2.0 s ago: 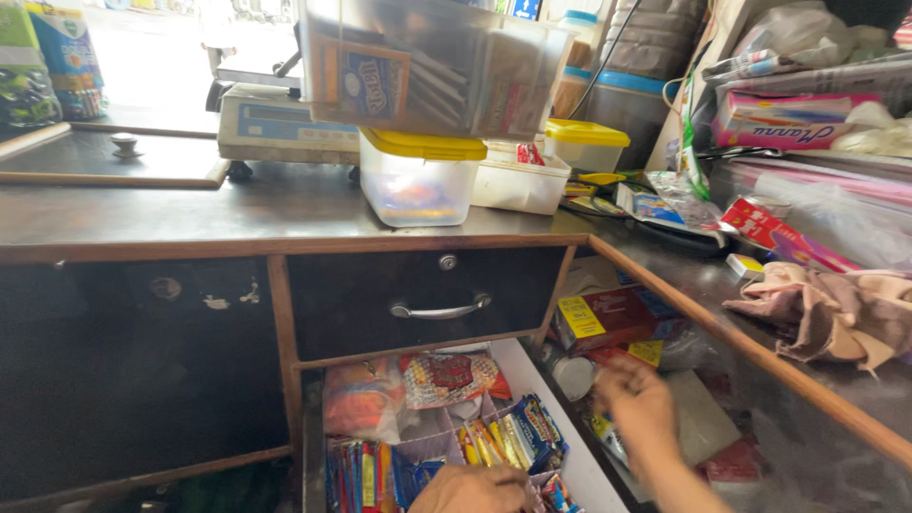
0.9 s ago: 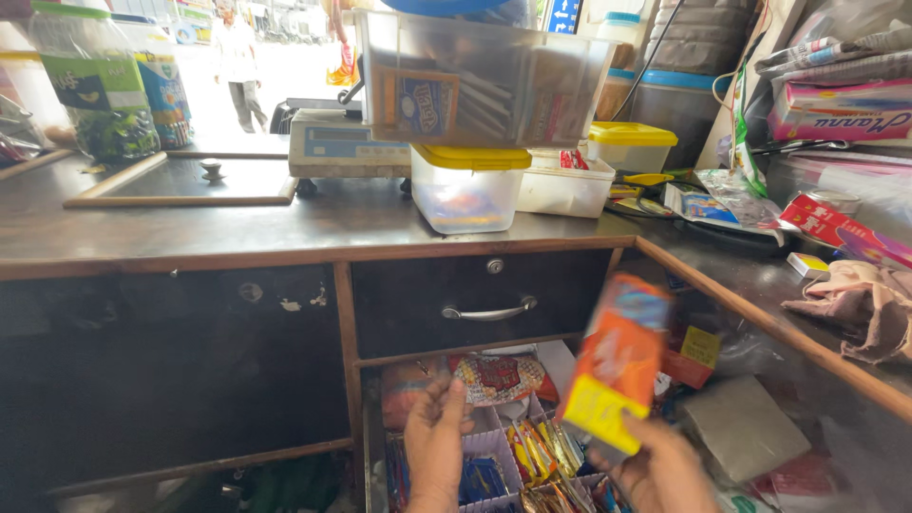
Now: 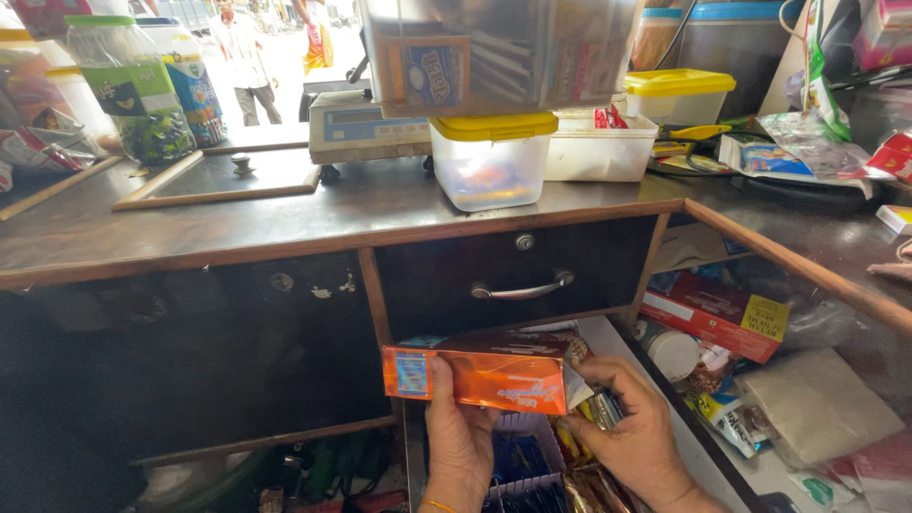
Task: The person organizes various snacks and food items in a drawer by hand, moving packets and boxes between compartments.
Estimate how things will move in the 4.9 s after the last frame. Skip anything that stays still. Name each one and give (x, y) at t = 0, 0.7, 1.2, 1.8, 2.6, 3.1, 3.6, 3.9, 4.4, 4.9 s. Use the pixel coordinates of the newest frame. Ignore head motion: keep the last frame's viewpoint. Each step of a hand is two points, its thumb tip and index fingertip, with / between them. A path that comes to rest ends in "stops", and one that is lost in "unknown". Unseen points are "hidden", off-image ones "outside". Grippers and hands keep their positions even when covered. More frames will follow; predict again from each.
orange-red carton with yellow label: (484, 373) (505, 384) (511, 389) (556, 397) (558, 389) (560, 389) (553, 387) (556, 386) (555, 391) (569, 404)
left hand: (431, 359)/(466, 353) (444, 370)/(491, 352) (444, 369)/(500, 351) (496, 371)/(516, 382) (551, 415)/(540, 382) (535, 399)/(536, 389) (533, 396)/(535, 387) (531, 396)/(532, 386) (529, 395)/(530, 387) (549, 409)/(552, 398)
right hand: (561, 417)/(574, 365) (578, 445)/(576, 442) (553, 458)/(567, 435) (569, 424)/(590, 375) (591, 447)/(570, 407) (566, 453)/(569, 422) (567, 443)/(571, 434) (570, 469)/(576, 452) (565, 482)/(573, 466) (581, 434)/(582, 398)

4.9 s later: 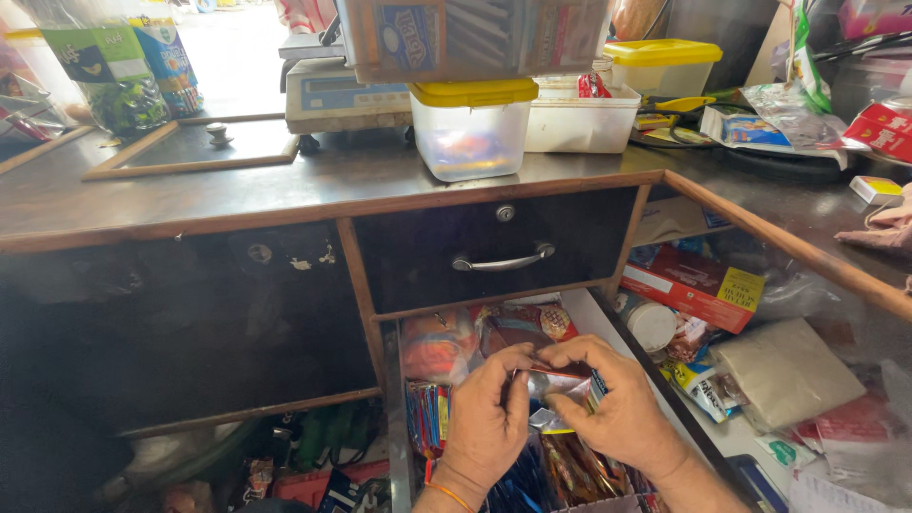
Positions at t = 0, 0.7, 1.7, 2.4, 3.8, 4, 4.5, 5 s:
orange-red carton with yellow label: (542, 368) (505, 367) (535, 363) (553, 346) (697, 258) (684, 260) (667, 223) (640, 174)
left hand: (523, 374)/(525, 363) (528, 380)/(522, 364) (520, 388)/(533, 345) (540, 399)/(524, 350) (528, 399)/(512, 333) (529, 401)/(513, 334) (533, 406)/(522, 344) (535, 415)/(530, 353)
right hand: (554, 397)/(555, 363) (554, 412)/(543, 361) (581, 365)/(577, 338) (557, 410)/(550, 334) (823, 260)/(831, 258) (741, 279)/(754, 271) (789, 248)/(796, 254) (734, 209)/(722, 212)

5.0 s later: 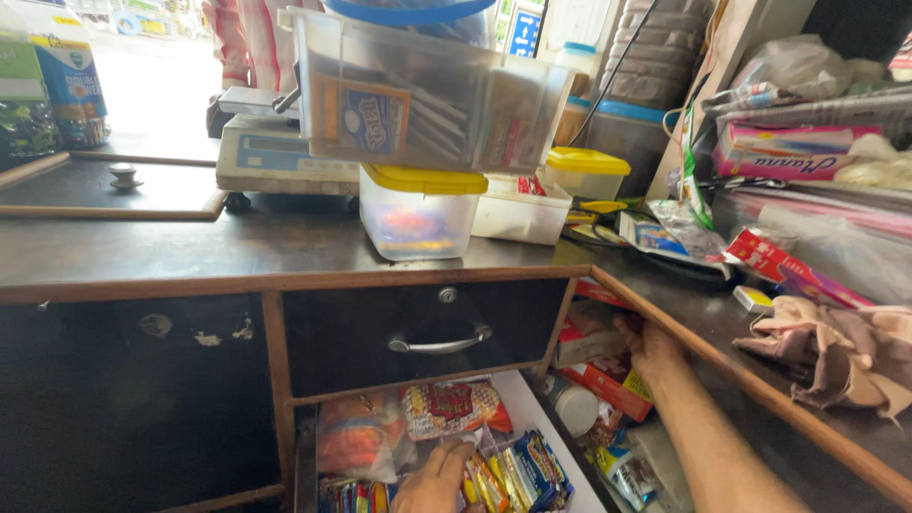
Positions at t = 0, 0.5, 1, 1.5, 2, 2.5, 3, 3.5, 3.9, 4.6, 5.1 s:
orange-red carton with yellow label: (604, 295) (648, 370) stops
tan carton with red label: (589, 342) (589, 342) (589, 342) (589, 342) (574, 331) (616, 353) (656, 401) (697, 446) (653, 371) (590, 338) (573, 409)
left hand: (472, 511)/(467, 439) (478, 509)/(476, 444) (436, 494)/(437, 447) (466, 485)/(469, 441) (482, 495)/(473, 449) (477, 504)/(473, 457) (474, 477)/(472, 456) outside/(468, 459) outside/(469, 465) outside/(468, 467) (477, 494)/(461, 432)
right hand: (648, 298)/(638, 300) (675, 313)/(667, 313) (674, 219)/(791, 185) (590, 363)/(596, 333) (562, 320)/(552, 322) (638, 318)/(630, 326) (688, 375)/(686, 376) (743, 469)/(708, 440) (649, 396)/(645, 389) (607, 351)/(595, 347) (588, 462)/(576, 422)

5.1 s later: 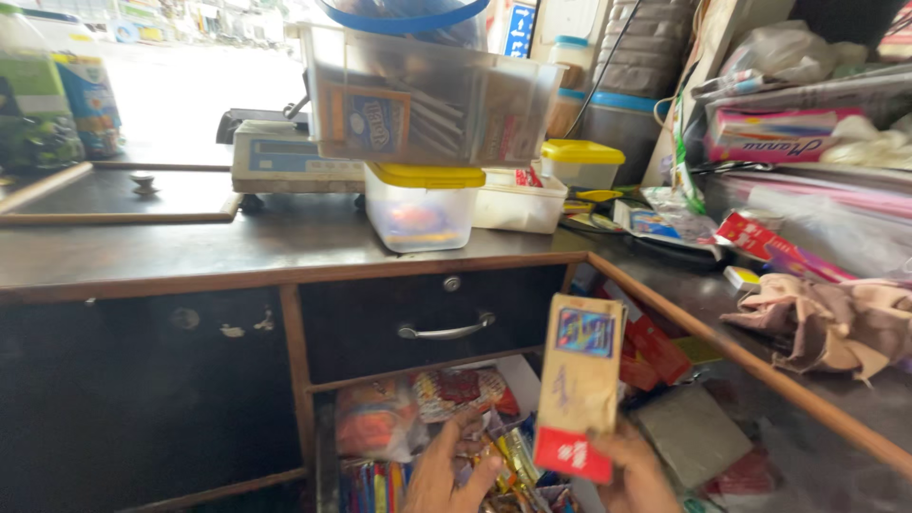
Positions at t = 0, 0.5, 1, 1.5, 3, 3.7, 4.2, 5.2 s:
tan carton with red label: (580, 385) (443, 415) (489, 452) (486, 448) (478, 471) (489, 481) (492, 483) (491, 495)
left hand: (494, 465)/(477, 411) (473, 446)/(407, 396) (489, 489)/(457, 405) (481, 492)/(459, 403) outside/(482, 419) outside/(491, 435) outside/(494, 440) (498, 489)/(489, 450)
right hand: (595, 435)/(584, 401) (481, 495)/(495, 411) (497, 498)/(490, 390) (505, 496)/(490, 416) (502, 479)/(498, 447) (505, 482)/(510, 467) (510, 485)/(518, 480) outside/(501, 492)

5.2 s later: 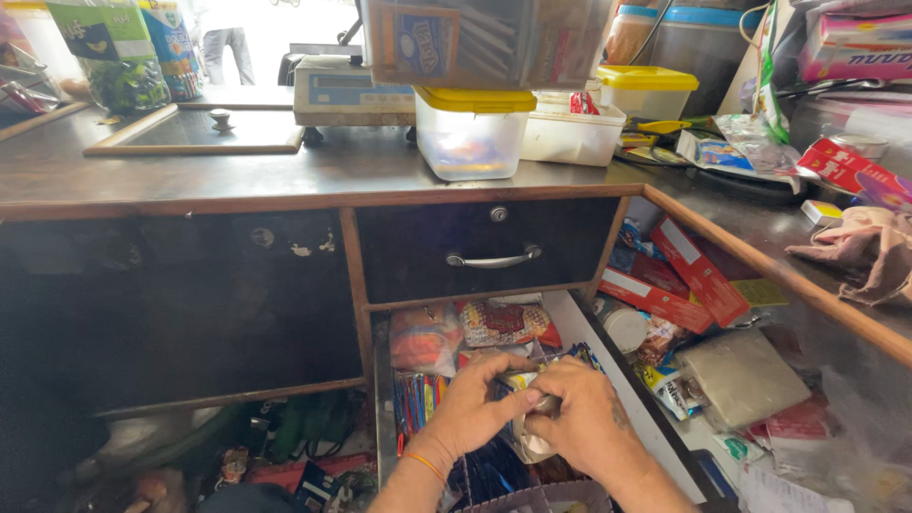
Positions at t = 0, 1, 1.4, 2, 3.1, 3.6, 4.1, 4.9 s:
tan carton with red label: (529, 406) (536, 405) (534, 406) (529, 402) (498, 400) (486, 386) (516, 400) (513, 387)
left hand: (535, 400)/(529, 368) (540, 382)/(533, 384) (529, 369)/(523, 372) (528, 383)/(522, 381) (525, 370)/(507, 394) (469, 321)/(461, 345) (503, 341)/(488, 368) (501, 401)/(491, 355)
right hand: (533, 422)/(538, 404) (538, 420)/(557, 417) (532, 422)/(551, 419) (523, 440)/(537, 412) (511, 459)/(531, 458) (523, 477)/(530, 467) (735, 385)/(745, 377) (548, 448)/(548, 434)

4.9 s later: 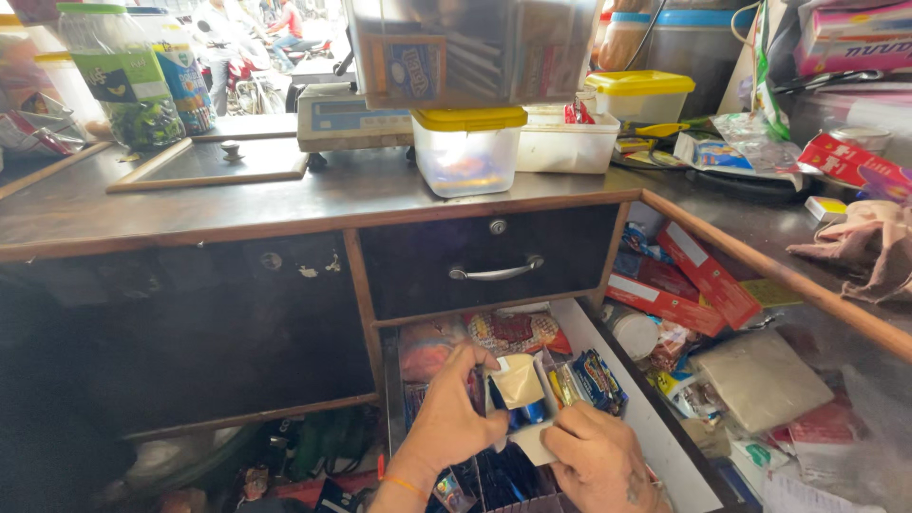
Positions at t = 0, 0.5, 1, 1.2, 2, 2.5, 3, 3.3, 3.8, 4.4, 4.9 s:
tan carton with red label: (520, 399) (511, 401) (527, 377) (540, 372) (516, 402) (140, 459) hidden hidden hidden hidden hidden
strip of blue sachets: (527, 413) (515, 398) hidden hidden hidden (546, 377) (576, 365) (530, 357) (466, 305) (443, 293) (467, 347)
left hand: (508, 413)/(495, 368) (491, 362)/(488, 361) (551, 415)/(542, 411) (580, 427)/(570, 416) (438, 377)/(427, 337) (119, 452)/(130, 431) (218, 420)/(182, 406) (503, 420)/(464, 303) (476, 363)/(430, 299) (451, 320)/(384, 252) (430, 328)/(420, 292)
right hand: (558, 459)/(556, 446) (540, 490)/(539, 446) (537, 438)/(551, 390) (551, 431)/(563, 387) (584, 433)/(568, 410) (618, 386)/(595, 379) (648, 380)/(628, 373) (598, 340)/(574, 332) (542, 312)/(516, 273) (562, 282)/(544, 267) (624, 331)/(619, 299)

